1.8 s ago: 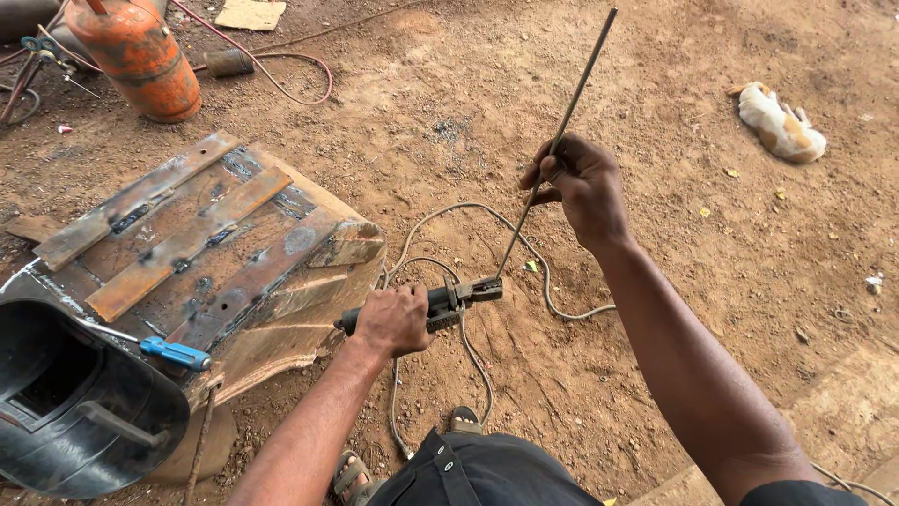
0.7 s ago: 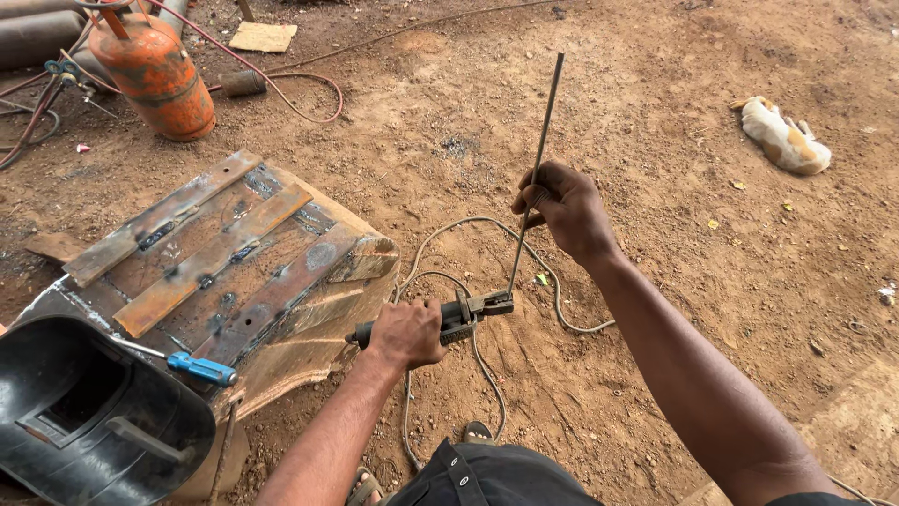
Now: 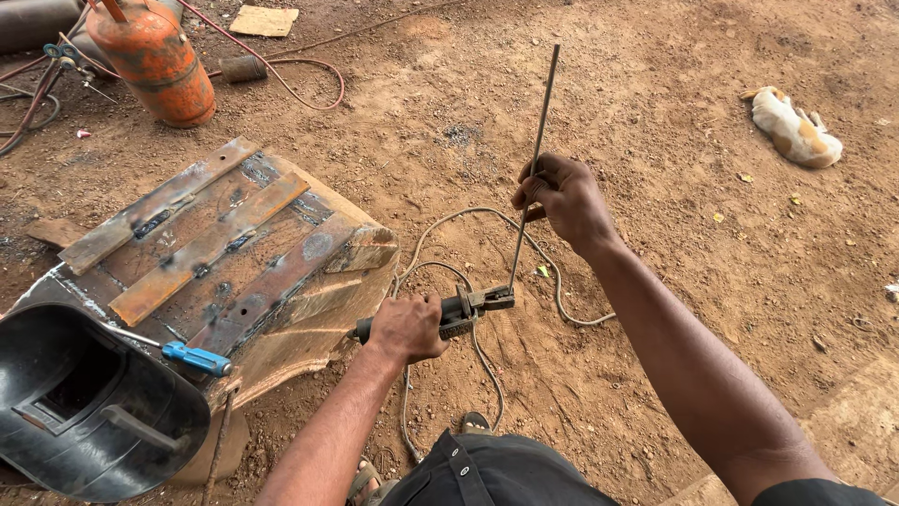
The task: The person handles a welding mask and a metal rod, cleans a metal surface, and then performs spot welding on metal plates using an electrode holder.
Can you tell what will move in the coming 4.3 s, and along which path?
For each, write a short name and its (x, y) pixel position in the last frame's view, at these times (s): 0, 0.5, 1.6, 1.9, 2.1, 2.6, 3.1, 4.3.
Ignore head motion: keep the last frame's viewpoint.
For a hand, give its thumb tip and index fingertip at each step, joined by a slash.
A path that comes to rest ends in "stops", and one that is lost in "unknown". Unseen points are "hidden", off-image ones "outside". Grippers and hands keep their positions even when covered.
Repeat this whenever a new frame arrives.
thin welding electrode rod: (534, 167) (524, 170) (538, 153) (537, 153) (536, 152) (537, 153) (406, 107) (403, 198)
black electrode holder clamp: (454, 312) (456, 310) (459, 304) (460, 302) (459, 301) (461, 303) (489, 256) (509, 312)
black handheld welding mask: (93, 401) (93, 401) (93, 401) (93, 401) (93, 401) (93, 401) (93, 401) (116, 407)
left hand: (440, 337)/(423, 313) (439, 334)/(426, 311) (440, 331)/(428, 304) (442, 328)/(430, 302) (443, 327)/(430, 302) (444, 329)/(431, 303) (482, 303)/(467, 284) (181, 406)/(152, 425)
right hand: (527, 181)/(519, 183) (520, 181)/(517, 183) (529, 167)/(522, 169) (531, 166)/(524, 170) (530, 164)/(523, 168) (533, 166)/(524, 167) (545, 272)/(539, 264) (495, 349)/(492, 324)

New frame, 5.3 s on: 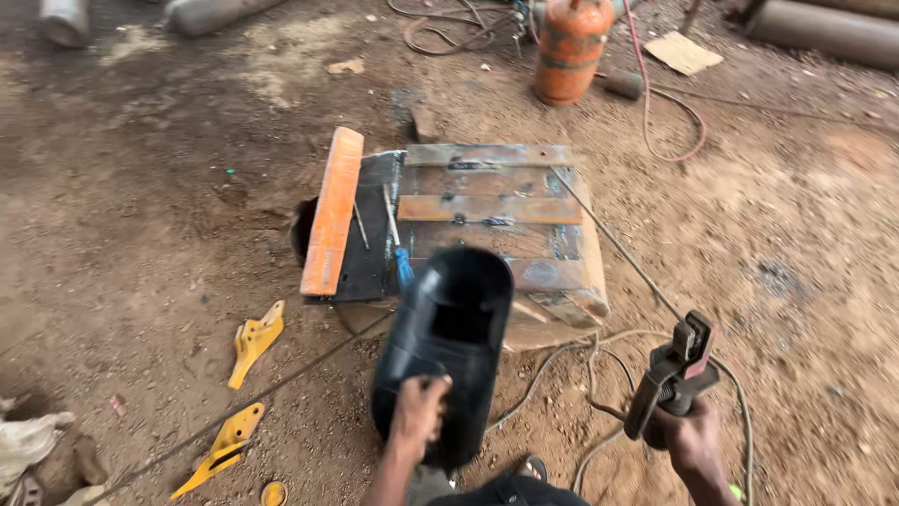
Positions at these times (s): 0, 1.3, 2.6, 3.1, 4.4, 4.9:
thin welding electrode rod: (615, 243) (575, 246) (497, 279) (494, 270) hidden hidden
black electrode holder clamp: (673, 382) (626, 395) (566, 368) (553, 368) (548, 375) (557, 368)
black handheld welding mask: (444, 356) (367, 398) (336, 268) (352, 226) (444, 272) (445, 272)
blue-handled screwdriver: (400, 252) (335, 269) stops
left hand: (445, 376)/(444, 386) (380, 409)/(385, 423) (351, 294)/(351, 315) (363, 258)/(362, 285) (428, 297)/(421, 313) (429, 297)/(420, 316)
right hand: (646, 404)/(647, 396) (598, 415)/(604, 409) (567, 393)/(575, 367) (557, 390)/(563, 366) (552, 392)/(557, 382) (565, 387)/(566, 379)

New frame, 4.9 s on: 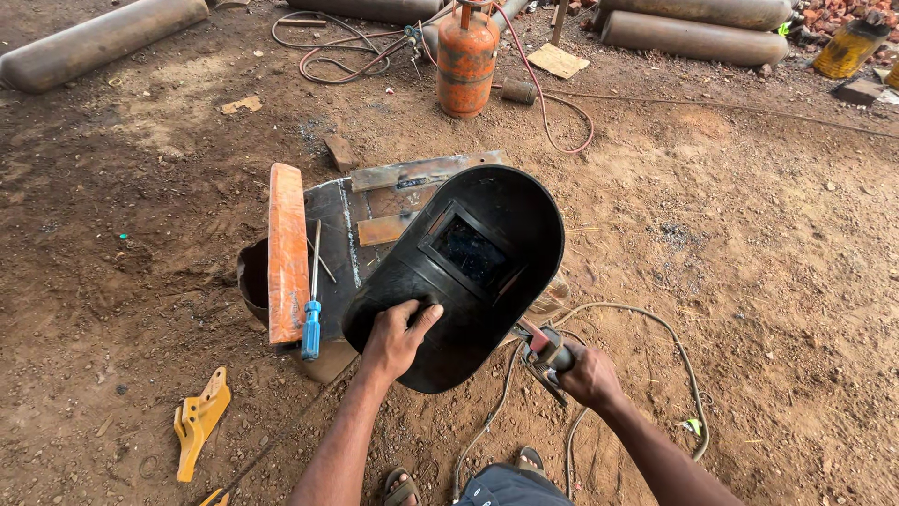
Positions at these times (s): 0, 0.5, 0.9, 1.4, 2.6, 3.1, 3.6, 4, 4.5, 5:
right hand: (561, 368)/(559, 360) (557, 370)/(552, 349) (559, 370)/(554, 353) (551, 367)/(550, 351) stops

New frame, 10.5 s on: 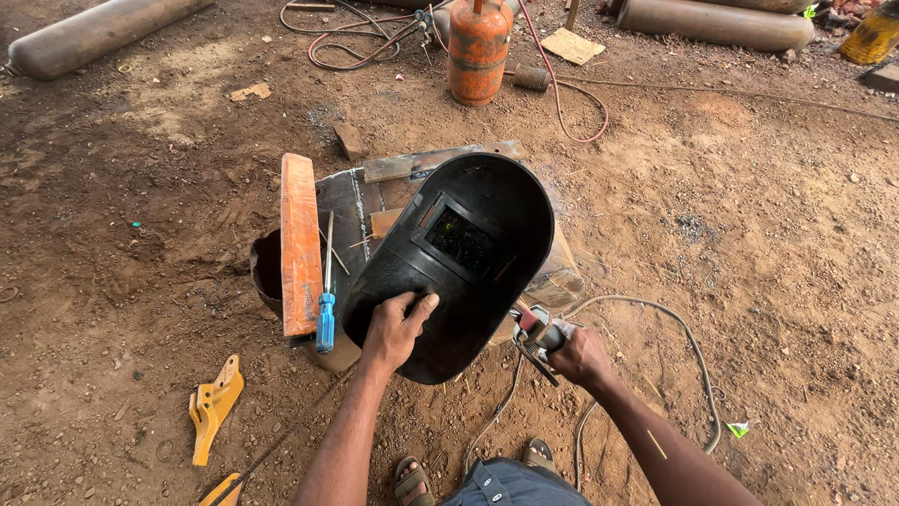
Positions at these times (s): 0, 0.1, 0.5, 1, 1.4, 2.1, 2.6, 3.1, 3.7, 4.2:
right hand: (553, 345)/(555, 346) (552, 345)/(553, 344) (549, 345)/(548, 336) (550, 345)/(551, 344) (551, 343)/(553, 346) (548, 343)/(551, 344) (549, 343)/(553, 348) (546, 344)/(548, 341) (545, 340)/(545, 338) (539, 341)/(537, 330)

